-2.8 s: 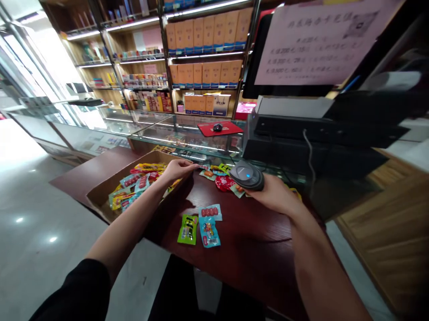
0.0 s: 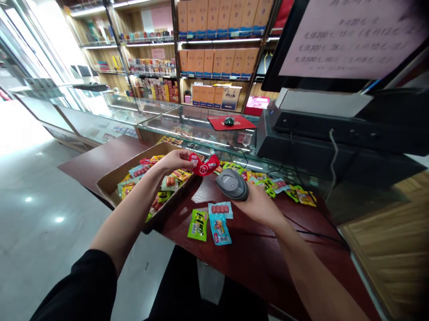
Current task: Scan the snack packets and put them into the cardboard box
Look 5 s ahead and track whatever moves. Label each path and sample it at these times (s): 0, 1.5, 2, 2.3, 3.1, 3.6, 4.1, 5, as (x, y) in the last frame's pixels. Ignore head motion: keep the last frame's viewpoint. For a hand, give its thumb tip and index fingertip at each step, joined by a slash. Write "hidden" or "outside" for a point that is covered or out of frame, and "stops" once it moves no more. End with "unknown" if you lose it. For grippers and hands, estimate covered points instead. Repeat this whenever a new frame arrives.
grey barcode scanner: (232, 185) (283, 179) (254, 180) (219, 188) (221, 186) (222, 186) (229, 180) (281, 167)
red snack packet: (204, 165) (159, 170) stops
green snack packet: hidden (230, 169) (219, 162) (200, 158) (199, 162) (186, 152) (177, 154) (160, 158)
left hand: (197, 166)/(195, 162) (234, 170)/(226, 162) (224, 163)/(218, 161) (199, 159)/(196, 157) (197, 162)/(194, 159) (184, 152)/(180, 150) (167, 148)/(164, 148) (237, 171)/(236, 168)
right hand: (232, 198)/(230, 192) (282, 193)/(279, 181) (254, 193)/(250, 183) (219, 201)/(216, 191) (218, 198)/(216, 190) (218, 198)/(217, 192) (224, 193)/(223, 182) (272, 178)/(270, 168)

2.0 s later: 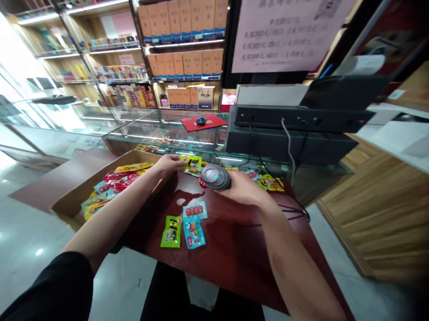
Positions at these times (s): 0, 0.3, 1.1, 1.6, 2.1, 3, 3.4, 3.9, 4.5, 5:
grey barcode scanner: (215, 177) (183, 191) (187, 188) (186, 187) (192, 181) (238, 160) (245, 160) (205, 178) (184, 192) (186, 192)
green snack packet: (191, 163) (170, 162) (170, 166) (156, 158) (146, 162) (128, 168) stops
blue snack packet: hidden (208, 168) (208, 168) (208, 168) (208, 168) (208, 168) (200, 174) (190, 183) (164, 176) (164, 178)
left hand: (190, 164)/(186, 163) (161, 164)/(161, 162) (161, 167)/(160, 164) (146, 159)/(143, 158) (124, 158)/(124, 158) (209, 170)/(208, 167) (211, 174)/(212, 167) (190, 176)/(190, 173) (155, 174)/(151, 173) (157, 177)/(152, 174)
right hand: (216, 190)/(213, 180) (183, 204)/(181, 194) (183, 201)/(183, 193) (183, 201)/(183, 195) (188, 195)/(188, 183) (231, 172)/(230, 163) (239, 173)/(238, 163) (205, 191)/(203, 179) (185, 209)/(182, 199) (185, 207)/(183, 199)

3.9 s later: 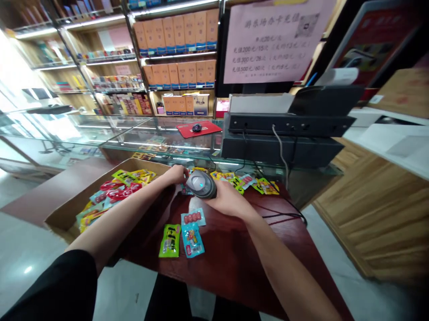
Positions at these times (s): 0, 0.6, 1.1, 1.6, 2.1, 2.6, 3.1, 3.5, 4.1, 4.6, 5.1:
grey barcode scanner: (201, 185) (181, 199) (183, 199) (182, 200) (193, 202) (216, 229) (234, 229) (223, 224) (226, 224) (196, 216) (169, 215)
blue snack packet: (187, 189) (160, 184) (160, 185) (151, 178) hidden hidden hidden hidden hidden hidden hidden
light blue sausage snack packet: (193, 218) (193, 218) (193, 218) (193, 218) (193, 218) (200, 218) (200, 196) (203, 190) (206, 190) (164, 181) hidden
left hand: (186, 182)/(187, 179) (152, 182)/(148, 182) (153, 185)/(149, 182) (142, 177)/(138, 178) (145, 182)/(144, 179) (199, 229)/(196, 219) (209, 203)/(208, 196) (206, 191)/(205, 186) (208, 191)/(206, 185) (162, 182)/(163, 175) (116, 180)/(119, 173)
right hand: (202, 198)/(199, 186) (182, 216)/(179, 207) (182, 214)/(180, 207) (183, 216)/(178, 205) (187, 221)/(187, 206) (209, 247)/(209, 232) (227, 248)/(227, 232) (218, 240)/(217, 226) (220, 239)/(221, 227) (192, 235)/(192, 220) (168, 233)/(168, 220)

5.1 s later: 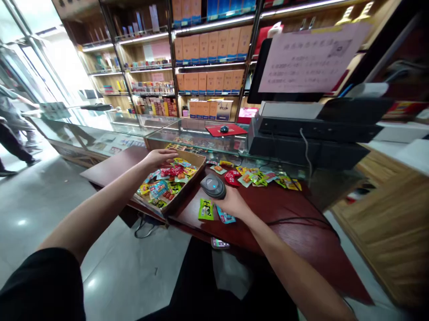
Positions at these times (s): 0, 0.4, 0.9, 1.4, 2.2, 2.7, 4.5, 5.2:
grey barcode scanner: (213, 186) (248, 194) (269, 201) (277, 208) (276, 208) (243, 195) (283, 219) (284, 216)
blue snack packet: (225, 216) (225, 216) (227, 210) (245, 187) (250, 187) (210, 165) hidden hidden
green snack packet: (206, 210) (206, 210) (206, 210) (206, 210) (206, 210) (206, 210) hidden (257, 191)
left hand: (179, 156)/(177, 153) (230, 190)/(227, 185) (227, 210)/(229, 203) (249, 185)/(240, 178) (251, 185)/(243, 179) (212, 164)/(204, 160) unknown
right hand: (213, 198)/(212, 190) (245, 205)/(243, 196) (266, 211)/(264, 203) (274, 218)/(272, 210) (273, 218)/(272, 211) (242, 205)/(240, 198) (280, 230)/(278, 219) (281, 228)/(280, 220)

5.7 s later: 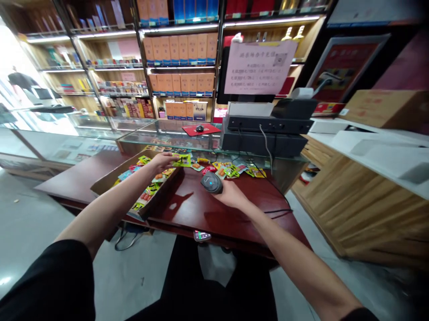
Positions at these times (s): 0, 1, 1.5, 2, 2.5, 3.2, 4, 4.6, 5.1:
grey barcode scanner: (212, 183) (226, 175) (221, 175) (213, 181) (213, 178) (171, 162) (247, 169) (236, 168) (205, 173)
red snack packet: (208, 169) (211, 172) (204, 172) (197, 171) (195, 168) (148, 174) stops
green snack packet: hidden hidden hidden hidden hidden (225, 161) (234, 165) (218, 161) (191, 161)
left hand: (183, 158)/(176, 157) (212, 167)/(209, 164) (207, 172)/(203, 168) (196, 173)/(191, 172) (193, 170)/(188, 169) (135, 157)/(130, 157) (234, 168)/(234, 162) (222, 163)/(218, 163) (190, 159)/(189, 159)
right hand: (212, 194)/(211, 186) (228, 183)/(227, 178) (221, 183)/(220, 177) (211, 190)/(210, 183) (210, 187)/(210, 180) (171, 171)/(171, 166) (247, 175)/(246, 170) (236, 176)/(235, 169) (203, 181)/(202, 176)

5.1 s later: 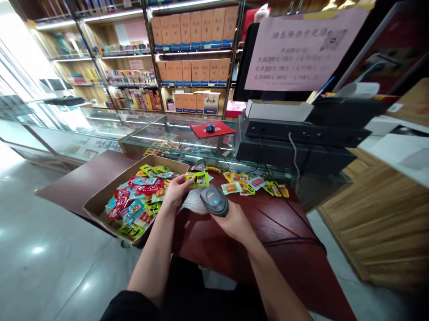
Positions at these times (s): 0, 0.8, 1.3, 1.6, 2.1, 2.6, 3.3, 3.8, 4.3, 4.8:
grey barcode scanner: (214, 200) (220, 202) (183, 197) (215, 194) (264, 199) (262, 199) (211, 204) (214, 204) (203, 200) (188, 198)
green snack packet: (198, 179) (202, 181) (138, 196) stops
green snack packet: (231, 188) (231, 188) (231, 188) (231, 188) (235, 186) (228, 187) (193, 185) (197, 186) (178, 178) hidden
left hand: (196, 179)/(195, 176) (201, 181)/(199, 177) (131, 173)/(129, 169) (185, 172)/(181, 168) (239, 188)/(234, 181) (229, 190)/(230, 185) (196, 187)/(195, 180) (198, 187)/(196, 184) (180, 179)/(176, 176) (162, 172)/(158, 172)
right hand: (211, 211)/(210, 203) (215, 213)/(215, 205) (182, 209)/(181, 200) (212, 206)/(211, 195) (262, 208)/(260, 201) (260, 209)/(258, 201) (209, 215)/(208, 206) (211, 215)/(210, 205) (201, 211)/(200, 204) (189, 210)/(186, 199)

